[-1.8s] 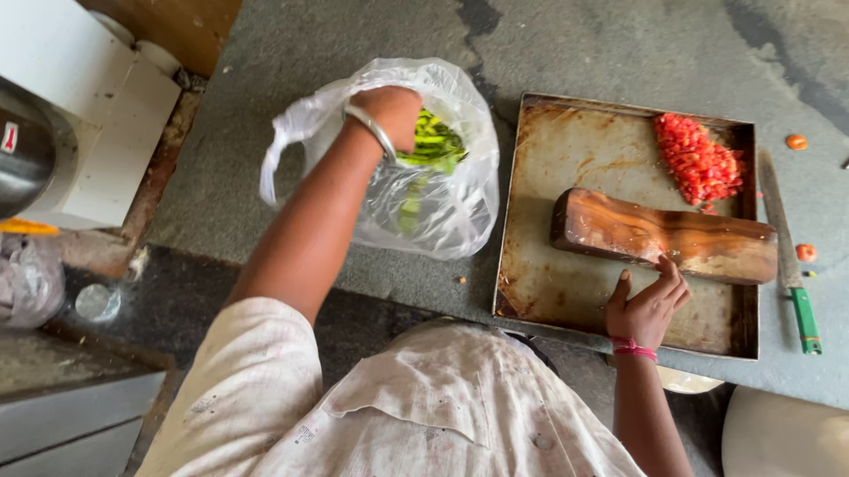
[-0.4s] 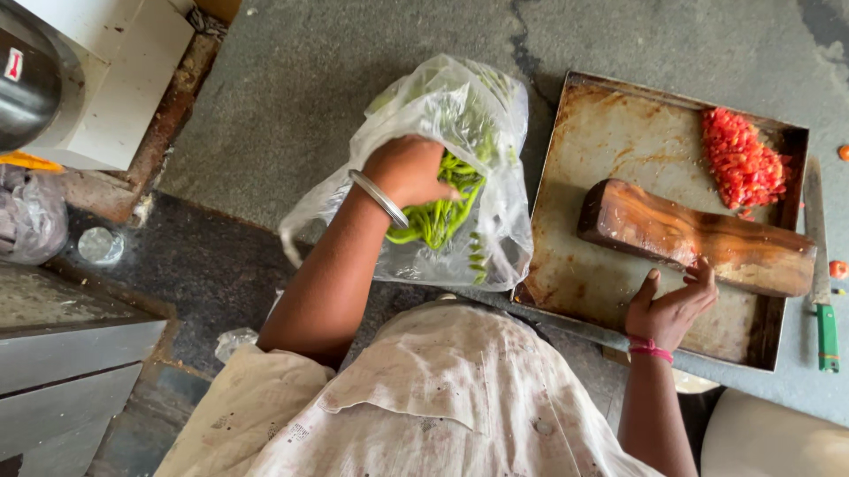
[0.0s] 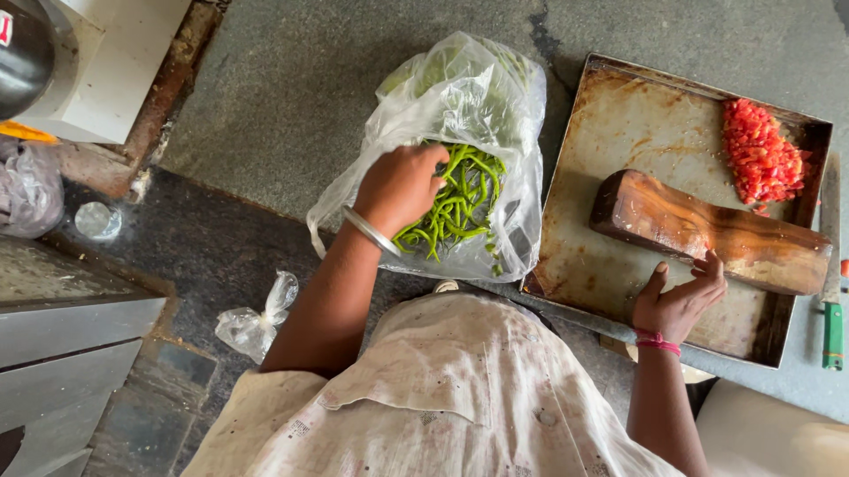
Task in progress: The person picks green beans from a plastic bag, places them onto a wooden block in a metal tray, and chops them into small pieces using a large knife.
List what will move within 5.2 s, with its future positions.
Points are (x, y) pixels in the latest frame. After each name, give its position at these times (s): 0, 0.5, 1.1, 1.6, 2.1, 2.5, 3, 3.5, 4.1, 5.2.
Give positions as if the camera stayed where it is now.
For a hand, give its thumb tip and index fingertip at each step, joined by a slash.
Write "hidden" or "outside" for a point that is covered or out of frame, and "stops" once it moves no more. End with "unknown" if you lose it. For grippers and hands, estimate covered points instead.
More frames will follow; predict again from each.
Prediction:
clear plastic bag: (444, 162) (444, 164) (441, 161) (439, 166) (437, 171) (442, 166) (435, 172) (441, 175) (448, 167) (467, 172)
bunch of green beans: (454, 201) (459, 202) (451, 205) (452, 216) (447, 217) (446, 219) (444, 230) (444, 240) (436, 223) (447, 225)
left hand: (442, 183)/(439, 164) (443, 203)/(433, 194) (471, 212)/(451, 149) (475, 175)/(460, 132) (437, 200)/(436, 171) (455, 179)/(445, 156) (459, 208)/(445, 171) (476, 202)/(459, 188) (498, 157)/(502, 155) (445, 214)/(440, 171)

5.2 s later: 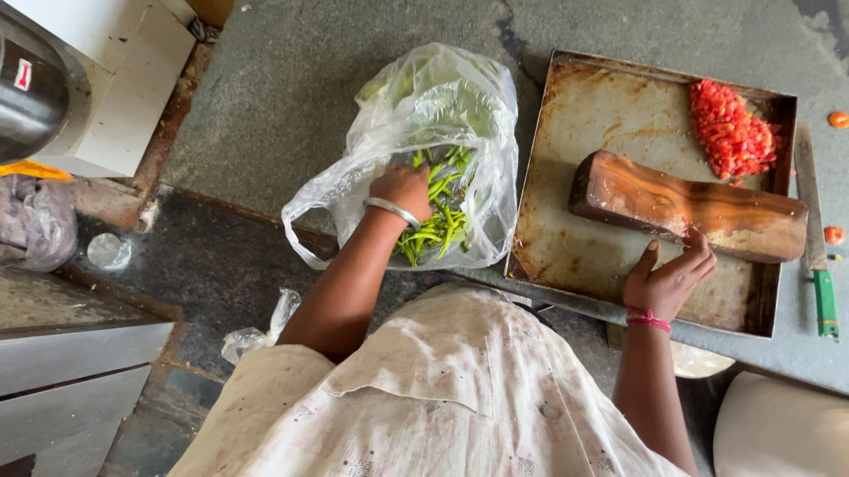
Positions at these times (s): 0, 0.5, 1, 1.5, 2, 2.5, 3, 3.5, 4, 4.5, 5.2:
bunch of green beans: (434, 219) (439, 213) (436, 211) (439, 201) (414, 193) (419, 195) (554, 207) (579, 231) (598, 250) (595, 248) (583, 253)
left hand: (430, 207)/(423, 165) (425, 225)/(432, 182) (425, 241)/(452, 183) (411, 197)/(438, 176) (390, 205)/(408, 161) (405, 220)/(436, 167) (536, 219)/(590, 186) (567, 239)/(612, 231) (552, 263)/(570, 228) (563, 269)/(571, 248) (553, 243)/(561, 234)
right hand: (654, 246)/(690, 233) (663, 249)/(697, 229) (654, 247)/(687, 228) (655, 247)/(688, 229) (653, 252)/(686, 233) (650, 249)/(686, 233) (632, 261)/(643, 241) (687, 257)/(693, 242) (685, 264)/(694, 253) (617, 263)/(615, 247) (758, 324)/(785, 294)

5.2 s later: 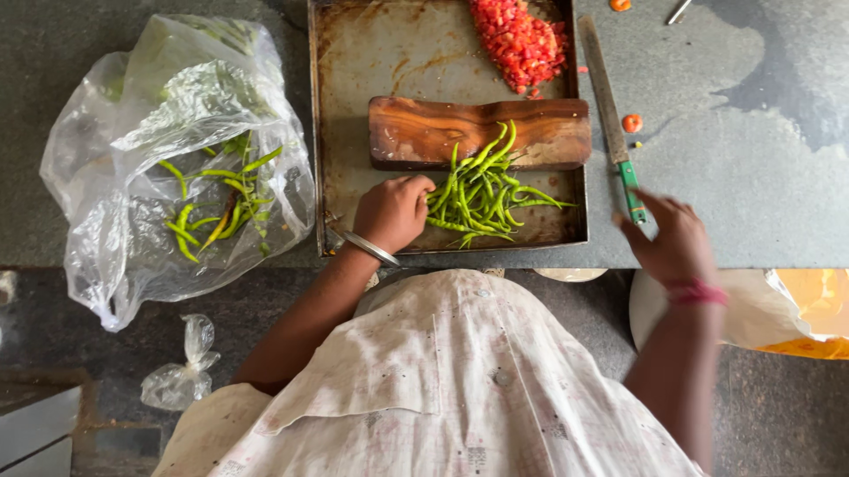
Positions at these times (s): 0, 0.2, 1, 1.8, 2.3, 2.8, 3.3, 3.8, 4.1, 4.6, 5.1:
large green-handled knife: (612, 122) (614, 116) (541, 73) (401, 69) (410, 71) (419, 100) (356, 107) (322, 140) (325, 115) (349, 114) (341, 103)
wooden block: (479, 134) (479, 134) (479, 134) (456, 124) (425, 135) stops
single green bean: hidden hidden (408, 137) (420, 98) (418, 93) (390, 143) (397, 144) (406, 145) hidden hidden hidden
left hand: (427, 196)/(432, 185) (425, 208)/(428, 195) (391, 166)/(386, 158) (418, 171)/(394, 113) (403, 98)/(403, 96) (383, 166)/(374, 146) (402, 148)/(400, 143) (410, 149)/(408, 148) stops
right hand: (617, 221)/(632, 188) (615, 201)/(634, 163) (565, 192)/(568, 200) (491, 209)/(501, 194) (489, 200)/(498, 190) (492, 201)/(506, 183) (470, 205)/(474, 169) (458, 230)/(455, 162) (446, 215)/(440, 152) (446, 202)/(443, 143) (432, 207)/(431, 143)

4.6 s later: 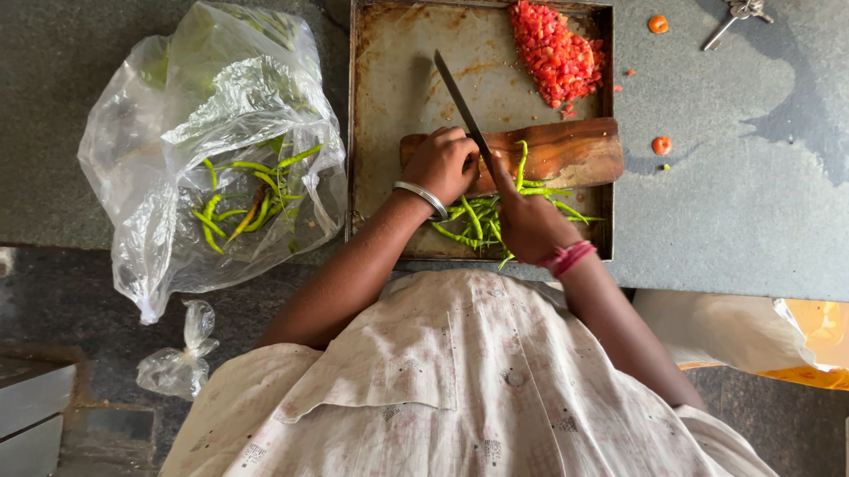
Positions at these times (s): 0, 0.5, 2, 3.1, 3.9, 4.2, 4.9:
large green-handled knife: (478, 135) (473, 126) (467, 123) (458, 122) (525, 126) (545, 115) (530, 125)
left hand: (473, 165)/(471, 162) (476, 166)/(475, 161) (474, 165)/(470, 158) (462, 169)/(462, 165) (496, 166)/(494, 157) (512, 166)/(506, 159) (428, 192)/(423, 171)
right hand: (503, 216)/(506, 159) (489, 220)/(495, 158) (490, 207)/(498, 148) (477, 207)/(489, 147) (531, 211)/(547, 158) (541, 210)/(560, 159) (539, 210)/(552, 154)

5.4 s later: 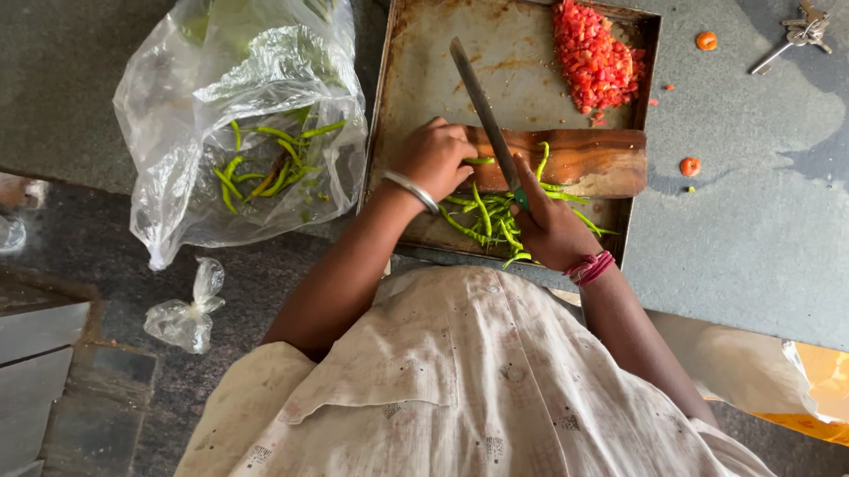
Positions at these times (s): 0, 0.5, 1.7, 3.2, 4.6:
large green-handled knife: (494, 133) (481, 109) (482, 131) (479, 128) (477, 123)
right hand: (513, 211)/(521, 153) (507, 206)/(515, 140) (503, 209)/(504, 146) stops

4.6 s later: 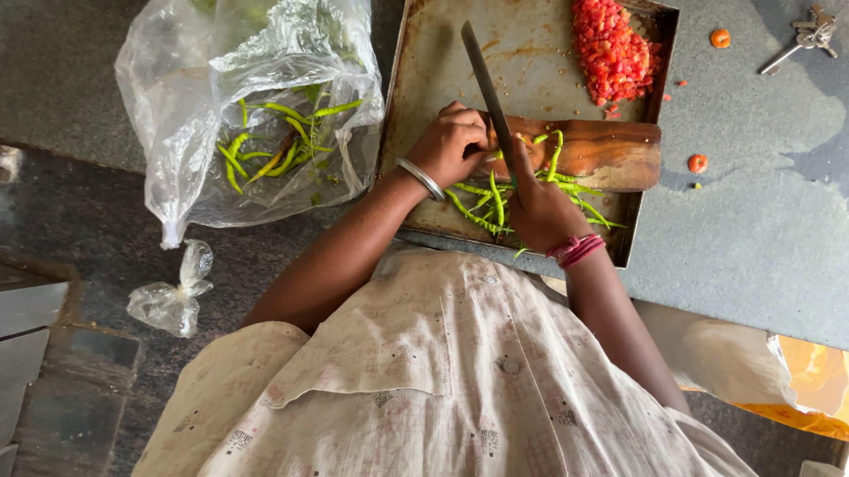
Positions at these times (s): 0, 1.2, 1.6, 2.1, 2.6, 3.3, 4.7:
large green-handled knife: (495, 110) (491, 88) (494, 99) (491, 95) (508, 81) (528, 98) (562, 89)
left hand: (484, 154)/(479, 150) (486, 157)/(478, 154) (486, 156)/(477, 154) (490, 156)/(484, 153) (489, 152)/(486, 146) (398, 14)/outside (519, 168)/(513, 152)
right hand: (514, 192)/(521, 130) (499, 176)/(523, 124) (503, 183)/(524, 125) (505, 196)/(521, 134) (512, 194)/(536, 138) (530, 200)/(562, 143) (553, 194)/(593, 137)

